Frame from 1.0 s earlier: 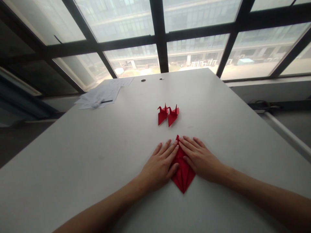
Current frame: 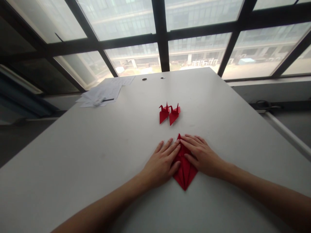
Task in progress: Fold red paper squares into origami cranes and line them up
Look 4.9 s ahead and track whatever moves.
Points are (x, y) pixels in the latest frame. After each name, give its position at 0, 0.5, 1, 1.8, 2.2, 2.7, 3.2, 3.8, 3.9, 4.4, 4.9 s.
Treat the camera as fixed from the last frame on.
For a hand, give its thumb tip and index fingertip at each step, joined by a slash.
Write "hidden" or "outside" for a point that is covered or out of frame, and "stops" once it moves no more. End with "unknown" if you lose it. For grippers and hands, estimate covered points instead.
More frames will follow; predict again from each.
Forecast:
left hand: (180, 163)/(183, 145) (181, 164)/(184, 146) (180, 163)/(183, 146) (180, 163)/(183, 146) (181, 164)/(183, 146) (179, 179)/(179, 148) (177, 210)/(181, 170) (174, 179)/(178, 153) (176, 172)/(179, 148) (175, 162)/(182, 148) (180, 163)/(183, 146)
right hand: (187, 153)/(179, 140) (184, 145)/(177, 139) (184, 143)/(178, 137) (184, 145)/(178, 137) stops

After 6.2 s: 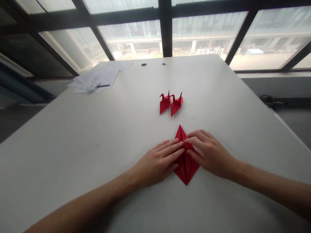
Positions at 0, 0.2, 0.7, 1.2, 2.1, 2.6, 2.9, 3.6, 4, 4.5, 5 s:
left hand: (177, 164)/(185, 151) (176, 165)/(183, 153) (175, 166)/(184, 159) (177, 174)/(185, 165) (177, 162)/(182, 150) (177, 162)/(183, 150) (179, 155)/(184, 142) (179, 148)/(183, 141) stops
right hand: (189, 150)/(184, 144) (192, 162)/(183, 152) (192, 161)/(183, 152) (191, 161)/(184, 152) (190, 161)/(182, 143) (189, 165)/(180, 144) (189, 165)/(181, 142) (193, 154)/(184, 137) (190, 140)/(181, 131) (188, 143)/(180, 131) (187, 144)/(180, 132)

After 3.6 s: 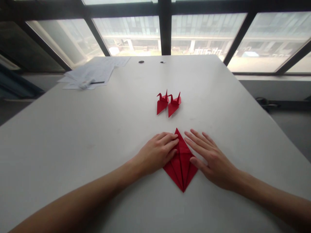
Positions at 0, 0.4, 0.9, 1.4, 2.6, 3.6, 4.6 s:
right hand: (191, 156)/(182, 139) (188, 142)/(179, 133) (186, 145)/(179, 132) (185, 145)/(178, 133) (184, 146)/(178, 133) (183, 131)/(177, 128) (190, 151)/(182, 142)

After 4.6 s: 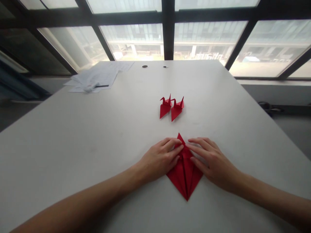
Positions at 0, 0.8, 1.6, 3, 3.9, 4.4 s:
right hand: (194, 157)/(186, 147) (188, 187)/(183, 158) (191, 165)/(185, 146) (186, 189)/(180, 161) (190, 173)/(183, 152) (191, 169)/(185, 149)

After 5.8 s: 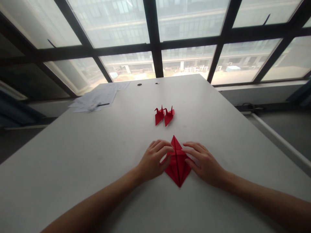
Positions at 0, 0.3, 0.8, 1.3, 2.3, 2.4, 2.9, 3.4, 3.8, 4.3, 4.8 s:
partly folded red origami paper: (177, 162) (177, 161) (177, 163) (182, 147) (180, 151) (182, 148) (183, 146) (179, 148) (176, 150) (177, 154) (178, 153)
left hand: (170, 155)/(174, 154) (168, 151)/(170, 148) (174, 156)/(176, 149) (180, 172)/(184, 151) (165, 141)/(167, 148) (160, 138)/(165, 141) (168, 150)/(172, 143) (173, 153)/(173, 142) (171, 153)/(170, 137) (172, 155)/(172, 161) (175, 165)/(183, 154)
right hand: (188, 158)/(181, 151) (190, 153)/(185, 152) (187, 157)/(183, 149) (193, 148)/(187, 142) (190, 145)/(187, 144) (188, 143)/(185, 140) (194, 142)/(191, 144) (191, 152)/(185, 148) (190, 157)/(182, 152) (190, 155)/(186, 157) (190, 161)/(182, 158)

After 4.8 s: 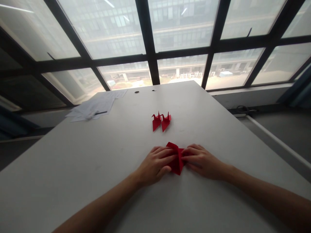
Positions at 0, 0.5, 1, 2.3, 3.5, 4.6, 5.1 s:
partly folded red origami paper: (176, 158) (178, 156) (178, 153) (179, 154) (181, 157) (183, 165) (182, 166)
left hand: (173, 170)/(181, 158) (180, 183)/(186, 164) (179, 172)/(182, 169) (174, 159)/(176, 149) (177, 174)/(180, 159) (176, 171)/(181, 158) (178, 173)/(181, 153)
right hand: (188, 165)/(180, 162) (189, 167)/(183, 167) (188, 167)/(183, 167) (188, 165)/(181, 164) (188, 159)/(182, 147) (188, 164)/(181, 154) (188, 167)/(178, 153)

